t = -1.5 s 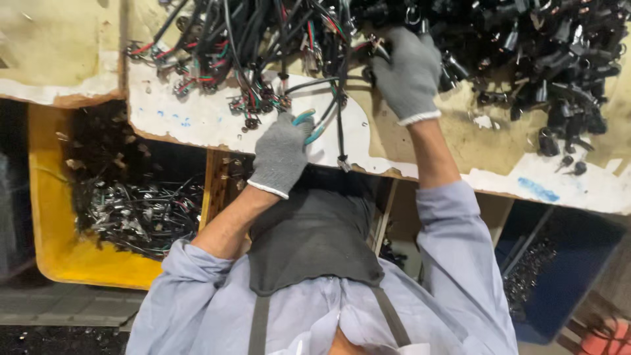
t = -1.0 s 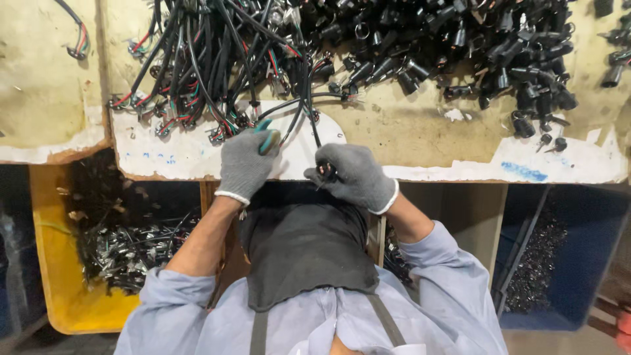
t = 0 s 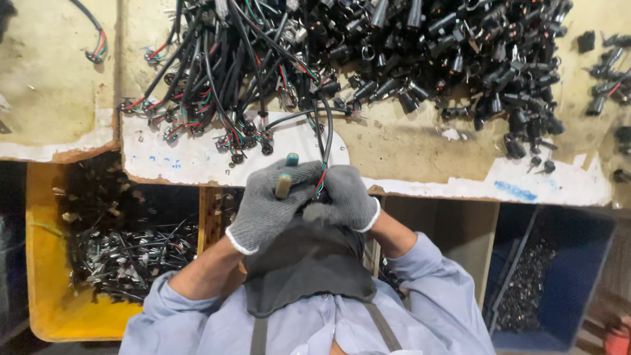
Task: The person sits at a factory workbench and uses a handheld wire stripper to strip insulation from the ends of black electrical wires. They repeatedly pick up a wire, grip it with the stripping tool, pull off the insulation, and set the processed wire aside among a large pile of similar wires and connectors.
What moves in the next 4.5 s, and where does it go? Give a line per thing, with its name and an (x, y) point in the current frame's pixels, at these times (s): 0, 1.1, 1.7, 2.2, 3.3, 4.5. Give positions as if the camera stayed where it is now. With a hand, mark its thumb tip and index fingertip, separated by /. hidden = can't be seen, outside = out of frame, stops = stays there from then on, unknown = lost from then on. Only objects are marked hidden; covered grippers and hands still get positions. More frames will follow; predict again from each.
teal-handled pliers: (287, 177) (299, 107) (287, 146) (293, 139) (290, 135) (247, 197)
black cable with connectors: (315, 113) hidden (310, 104) (308, 98) (309, 94) (313, 152)
black ignition lock barrel: (455, 112) (455, 112) (437, 111) (350, 178) (335, 181) (310, 204)
left hand: (313, 187)/(317, 165) (300, 108)/(298, 108) (291, 152)/(286, 147) (298, 146)/(293, 139) (286, 146)/(289, 142) (276, 206)/(287, 214)
right hand: (303, 218)/(310, 183) (364, 185)/(375, 165) (431, 118)/(442, 109) (338, 176)/(339, 178) (319, 179)/(326, 170) (311, 226)/(315, 210)

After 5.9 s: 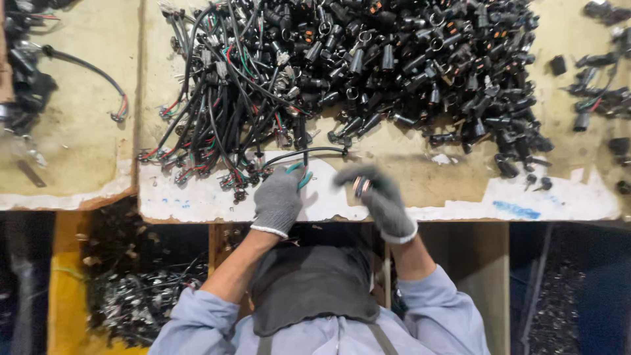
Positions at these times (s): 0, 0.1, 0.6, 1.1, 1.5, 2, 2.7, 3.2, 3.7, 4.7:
teal-handled pliers: (298, 177) (298, 176) (297, 172) (263, 176) (287, 202) (229, 197) (215, 160) (218, 90) (213, 112) (200, 165)
black cable with connectors: (305, 148) (304, 149) (304, 149) (297, 142) (318, 160) (320, 165) (306, 187) hidden hidden hidden
black ignition lock barrel: (362, 186) (337, 220) (282, 337) (324, 239) (319, 229) (322, 223) hidden hidden hidden hidden
black ignition lock barrel: hidden hidden hidden hidden hidden hidden hidden hidden (356, 147) (335, 135)
left hand: (308, 184)/(303, 170) (308, 182)/(303, 170) (304, 174)/(302, 168) (285, 184)/(287, 171) (313, 218)/(316, 201) (258, 216)/(273, 220) (242, 157)/(227, 149) (240, 95)/(215, 79) (274, 90)/(270, 92) (228, 166)/(218, 167)
right hand: (354, 190)/(344, 183) (339, 220)/(320, 222) (285, 345)/outside (314, 248)/(311, 243) (305, 256)/(316, 216) (303, 237)/(314, 218) (329, 257)/(316, 245) (294, 143)/(311, 133) (342, 148)/(356, 140) (316, 121)/(327, 126)

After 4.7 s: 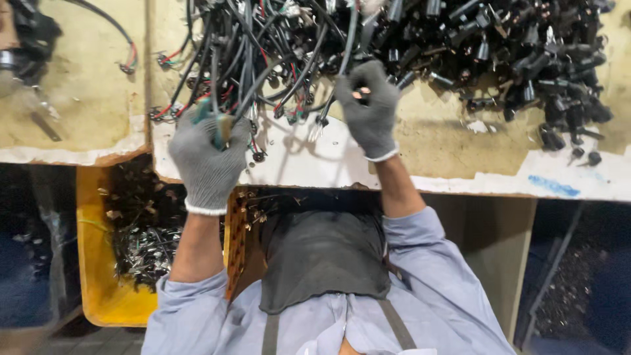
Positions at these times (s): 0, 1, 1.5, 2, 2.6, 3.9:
teal-handled pliers: (213, 123) (294, 154) (313, 149) (302, 151) (302, 159) (299, 139)
black cable with connectors: (254, 89) (313, 115) (321, 94) (332, 90) (343, 90) (325, 102)
black ignition lock barrel: (362, 95) (376, 65) (369, 147) (359, 119) (353, 137) (348, 174)
left hand: (243, 125)/(233, 127) (304, 160)/(298, 157) (324, 167)/(309, 150) (322, 155)/(312, 142) (315, 169)/(315, 158) (301, 147)/(301, 135)
right hand: (341, 78)/(353, 84) (362, 65)/(380, 66) (353, 152)/(364, 136) (339, 117)/(344, 120) (332, 131)/(342, 131) (334, 178)/(343, 166)

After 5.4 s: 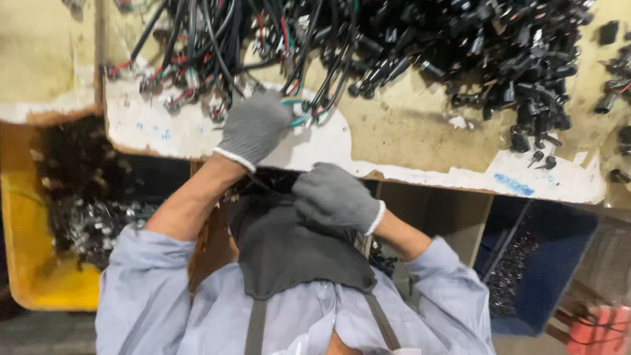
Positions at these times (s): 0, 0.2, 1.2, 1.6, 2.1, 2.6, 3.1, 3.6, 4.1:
teal-handled pliers: (293, 112) (292, 121) (282, 142) (269, 137) (265, 132) (243, 142) (279, 151) (191, 169) (274, 77)
black cable with connectors: (258, 180) (276, 197) (276, 197) (276, 197) (276, 197) (276, 197) hidden hidden hidden
black cable with connectors: hidden (330, 66) (307, 85) (302, 82) (306, 67) (303, 102) (314, 102) (306, 120) (269, 200)
black ignition lock barrel: hidden hidden hidden hidden (392, 66) (315, 171) (313, 172) hidden hidden
left hand: (288, 114)/(278, 113) (279, 126)/(276, 124) (300, 156)/(291, 146) (276, 143)/(266, 142) (270, 144)/(272, 132) (275, 166)/(277, 143) (304, 166)/(308, 152) (233, 177)/(254, 196) (310, 98)/(286, 101)
right hand: (297, 205)/(297, 188) (343, 138)/(348, 130) (365, 38)/(353, 46) (358, 75)/(367, 60) (377, 65)/(393, 47) (297, 185)/(311, 164) (293, 197)/(298, 157) (290, 198)/(296, 185) (323, 210)/(311, 190)

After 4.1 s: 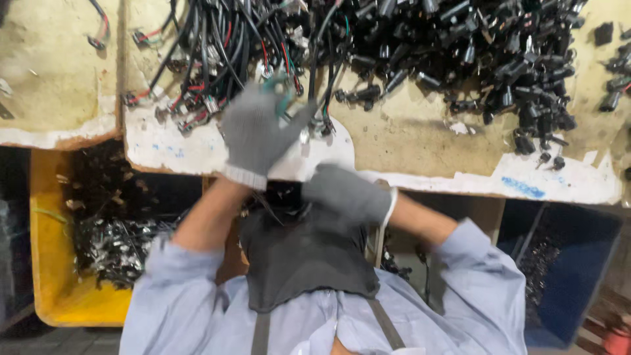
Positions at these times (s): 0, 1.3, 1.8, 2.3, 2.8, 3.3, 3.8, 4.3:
teal-handled pliers: (277, 97) (285, 132) (284, 142) (290, 147) (275, 137) (273, 149) (189, 164) (280, 139)
black cable with connectors: hidden (287, 85) (301, 92) (305, 87) (292, 94) (287, 101) (305, 136) hidden
black ignition lock barrel: hidden (361, 94) (362, 83) (344, 163) (332, 185) (322, 181) hidden hidden
left hand: (311, 113)/(289, 118) (296, 133)/(289, 135) (290, 150)/(289, 144) (279, 154)/(283, 143) (277, 155)/(271, 150) (299, 178)/(296, 177) (240, 180)/(255, 186) (301, 149)/(298, 140)
right hand: (329, 220)/(316, 202) (367, 103)/(377, 91) (351, 91)/(369, 74) (335, 169)/(334, 168) (313, 188)/(326, 178) (302, 195)/(318, 173) (299, 199)/(310, 186) (308, 258)/(312, 225)

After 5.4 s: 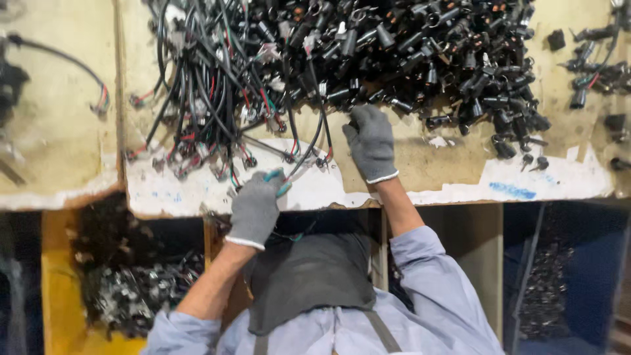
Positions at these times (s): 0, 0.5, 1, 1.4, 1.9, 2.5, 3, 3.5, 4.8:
teal-handled pliers: (277, 182) (250, 178) (277, 200) (308, 329) (326, 171) (265, 169) (277, 186) (283, 196) (315, 134)
black cable with connectors: (315, 138) (299, 143) (313, 155) (275, 205) hidden hidden hidden hidden hidden
black cable with connectors: (321, 104) (321, 104) (321, 104) (321, 104) (329, 122) (296, 128) (303, 141) (302, 163) hidden
black ignition lock barrel: (357, 120) (359, 152) (321, 206) hidden hidden hidden hidden hidden hidden
black ignition lock barrel: hidden hidden hidden hidden hidden (411, 127) (325, 194) (310, 207) hidden
left hand: (279, 188)/(282, 176) (278, 191)/(279, 172) (291, 202)/(292, 190) (335, 292)/(334, 282) (336, 180)/(325, 180) (273, 172)/(264, 163) (282, 188)/(281, 178) (301, 209)/(305, 190) (321, 147)/(309, 146)
right hand: (343, 131)/(351, 113) (341, 164)/(345, 140) (302, 224)/(313, 200) (302, 261)/(300, 246) (372, 163)/(376, 154) (390, 127)/(404, 120) (308, 193)/(321, 184) (296, 234)/(290, 196) (332, 176)/(334, 165)

